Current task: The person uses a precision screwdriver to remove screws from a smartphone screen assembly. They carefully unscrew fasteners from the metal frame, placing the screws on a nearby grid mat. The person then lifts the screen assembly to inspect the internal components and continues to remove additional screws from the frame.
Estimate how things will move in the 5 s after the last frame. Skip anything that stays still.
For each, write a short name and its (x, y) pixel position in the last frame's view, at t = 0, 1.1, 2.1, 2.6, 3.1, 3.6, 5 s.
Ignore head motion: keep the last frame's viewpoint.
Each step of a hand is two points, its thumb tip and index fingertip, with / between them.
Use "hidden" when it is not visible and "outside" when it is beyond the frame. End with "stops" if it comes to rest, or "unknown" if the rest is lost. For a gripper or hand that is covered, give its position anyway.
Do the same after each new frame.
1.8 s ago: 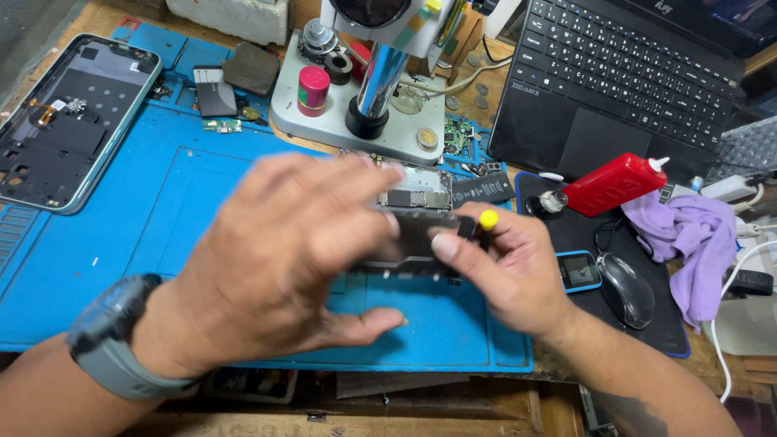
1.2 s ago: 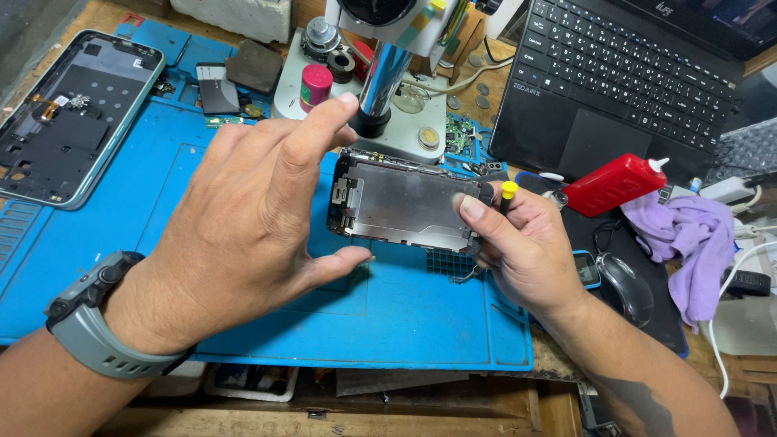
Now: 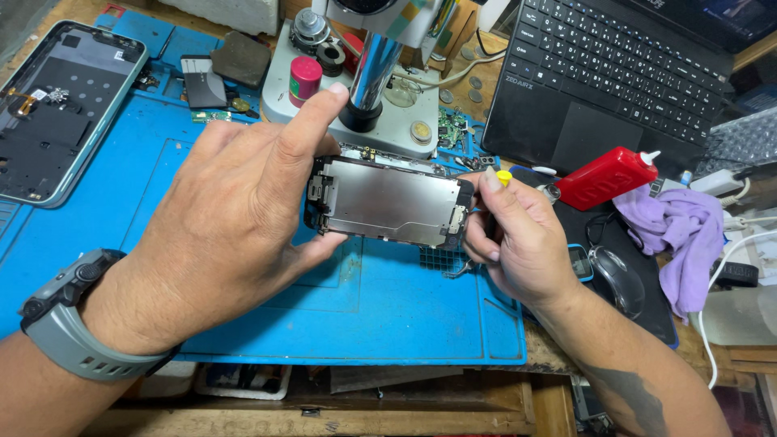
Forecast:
black smartphone screen assembly with metal backplate: (388, 203) (404, 180) (400, 186) (397, 168) (354, 227) (361, 291) (354, 297)
black precision screwdriver with yellow cap: (495, 212) (503, 195) (501, 216) (494, 196) (490, 217) (482, 219) (461, 276)
left hand: (335, 243)/(333, 86) (325, 188)/(326, 127) (300, 178)/(318, 157) (330, 181)/(311, 119) (324, 191)/(343, 143) (368, 315)/(375, 258) (348, 335)/(367, 265)
right hand: (495, 178)/(455, 190) (470, 190)/(463, 187) (489, 179)/(472, 193) (478, 185)/(463, 185) (503, 196)/(472, 186) (480, 234)/(481, 210) (457, 290)/(488, 250)

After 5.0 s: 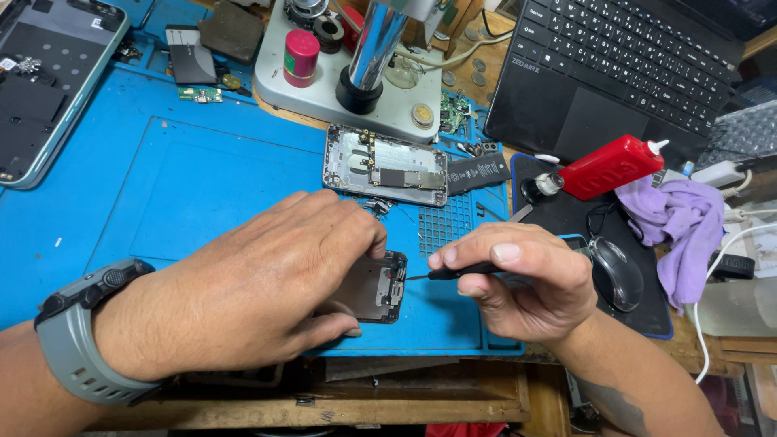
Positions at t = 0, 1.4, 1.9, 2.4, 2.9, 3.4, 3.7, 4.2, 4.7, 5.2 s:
black smartphone screen assembly with metal backplate: (356, 289) (347, 290) (310, 169) (287, 151) (308, 164) (346, 207) (371, 171) (370, 264) (354, 268) (385, 244)
black precision screwdriver with yellow cap: (471, 271) (511, 231) (510, 228) (496, 226) (491, 224) (432, 298) (484, 236) (458, 248) (502, 225) (533, 241)
left hand: (348, 328)/(371, 256) (342, 352)/(360, 255) (286, 121)/(353, 98) (232, 68)/(343, 88) (265, 120)/(364, 104) (378, 229)/(313, 41) (375, 225)/(332, 47) (359, 307)/(377, 221) (358, 316)/(354, 235) (343, 273)/(345, 254)
right hand: (464, 284)/(503, 245) (473, 239)/(511, 178) (469, 249)/(508, 176) (459, 251)/(492, 176) (452, 248)/(486, 173) (370, 341)/(387, 252) (432, 233)/(422, 200) (421, 264)/(405, 224) (469, 216)/(467, 203) (522, 248)/(571, 208)

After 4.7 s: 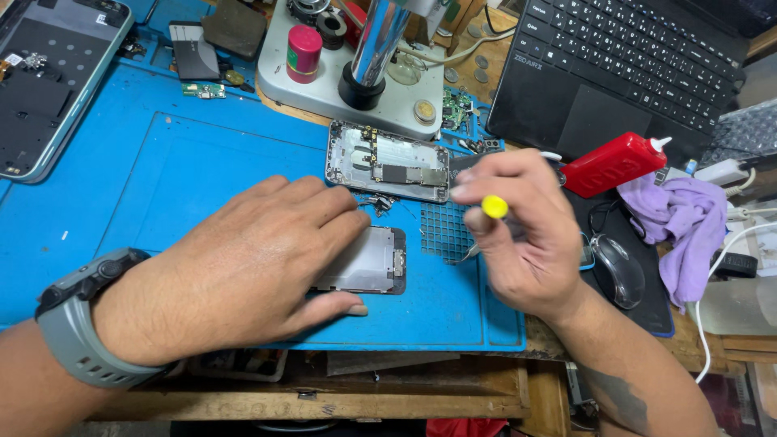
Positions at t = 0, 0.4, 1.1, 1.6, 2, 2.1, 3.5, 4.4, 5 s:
black smartphone screen assembly with metal backplate: (354, 262) (385, 238) (394, 256) stops
black precision screwdriver with yellow cap: (501, 218) (532, 234) (506, 263) (506, 266) (475, 280) (475, 280) (474, 265) stops
left hand: (357, 309)/(354, 229) (343, 267)/(345, 248) (364, 259)/(340, 266) (364, 263)/(341, 269) (356, 268)/(342, 267) stops
right hand: (469, 209)/(466, 197) (521, 241)/(570, 201) (496, 273)/(558, 250) (493, 276)/(545, 251) (459, 313)/(506, 290) (452, 313)/(507, 296) (461, 283)/(539, 253) (459, 276)/(540, 250) (457, 284)/(527, 255)

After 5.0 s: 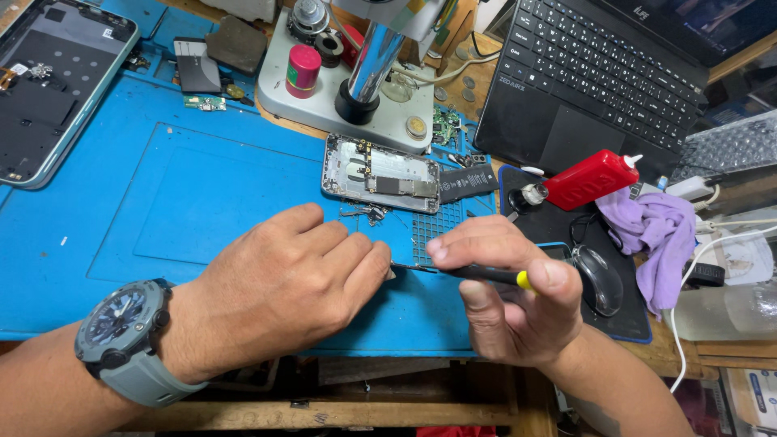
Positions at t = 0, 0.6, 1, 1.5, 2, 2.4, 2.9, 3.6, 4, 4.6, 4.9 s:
black smartphone screen assembly with metal backplate: (395, 266) (395, 267) (395, 268) (395, 267) (395, 267) (395, 267) (394, 267) (394, 270) (386, 289) (377, 296) (377, 297)
black precision screwdriver with yellow cap: (478, 273) (484, 272) (484, 271) (479, 278) (483, 278) (481, 280) (484, 271) (515, 202) (453, 195) (443, 187) (457, 182)
left hand: (359, 275)/(348, 272) (359, 275)/(347, 274) (359, 278)/(349, 276) (360, 276)/(347, 276) (359, 276)/(346, 275) (357, 275)/(346, 275) (357, 275)/(344, 275) (347, 279)/(361, 257) (348, 313)/(340, 296) (336, 324)/(335, 295) (336, 326)/(335, 296)
right hand: (461, 292)/(533, 265) (459, 284)/(546, 258) (467, 284)/(557, 258) (456, 294)/(550, 266) (457, 298)/(548, 272) (455, 293)/(553, 275) (461, 287)/(558, 263) (496, 218)/(553, 168) (451, 206)/(453, 186) (442, 195)/(440, 178) (460, 183)/(460, 168)

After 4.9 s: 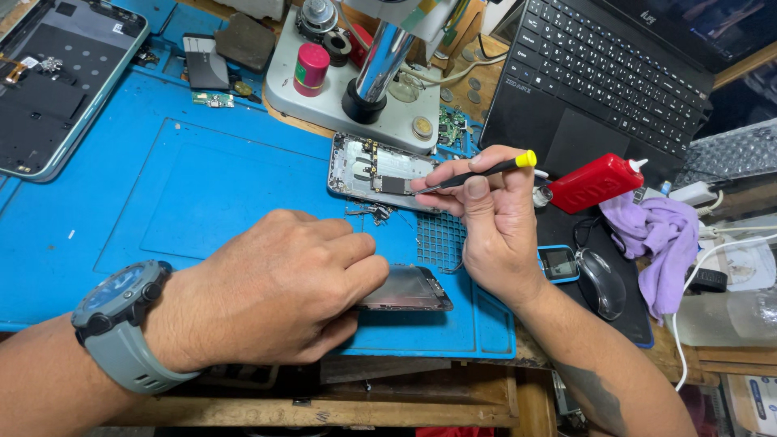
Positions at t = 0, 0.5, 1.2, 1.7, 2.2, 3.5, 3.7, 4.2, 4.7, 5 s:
black smartphone screen assembly with metal backplate: (388, 290) (390, 285) (390, 280) (390, 280) (395, 273) (401, 271) stops
black precision screwdriver with yellow cap: (470, 177) (475, 175) (468, 191) (472, 188) (525, 239) (478, 288) (476, 289) (469, 284) (474, 279) (477, 278)
left hand: (347, 318)/(347, 288) (349, 317)/(347, 284) (354, 304)/(347, 277) (355, 304)/(347, 277) (377, 290)/(355, 278) (385, 290)/(375, 279) stops
right hand: (473, 178)/(473, 164) (479, 176)/(478, 163) (466, 196)/(463, 179) (472, 189)/(471, 176) (503, 246)/(536, 225) (552, 285)/(453, 271) (552, 293)/(454, 274) (447, 288)/(493, 277) (456, 293)/(539, 278) (463, 292)/(547, 274)

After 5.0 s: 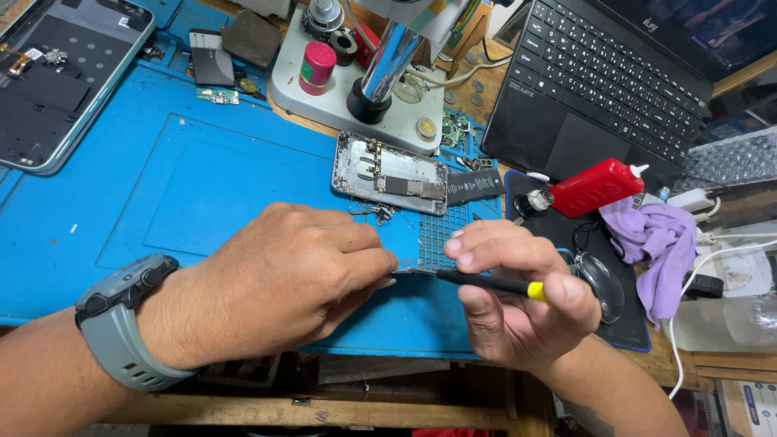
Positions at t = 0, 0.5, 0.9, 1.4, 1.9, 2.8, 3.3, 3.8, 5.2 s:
black precision screwdriver with yellow cap: (480, 280) (482, 282) (477, 286) (480, 282) (480, 282) (488, 275) (502, 253) (488, 262) (488, 265)
left hand: (382, 292)/(373, 281) (381, 293)/(372, 281) (382, 290)/(372, 280) (380, 291)/(374, 279) (381, 291)/(372, 279) (379, 291)/(372, 276) (382, 293)/(379, 277) (375, 294)/(398, 270) (377, 297)/(408, 270)
right hand: (465, 295)/(552, 279) (459, 305)/(555, 284) (447, 297)/(545, 291) (458, 294)/(552, 287) (453, 297)/(552, 284) (453, 283)/(575, 264) (464, 273)/(603, 232) (453, 278)/(572, 240) (455, 278)/(567, 244)

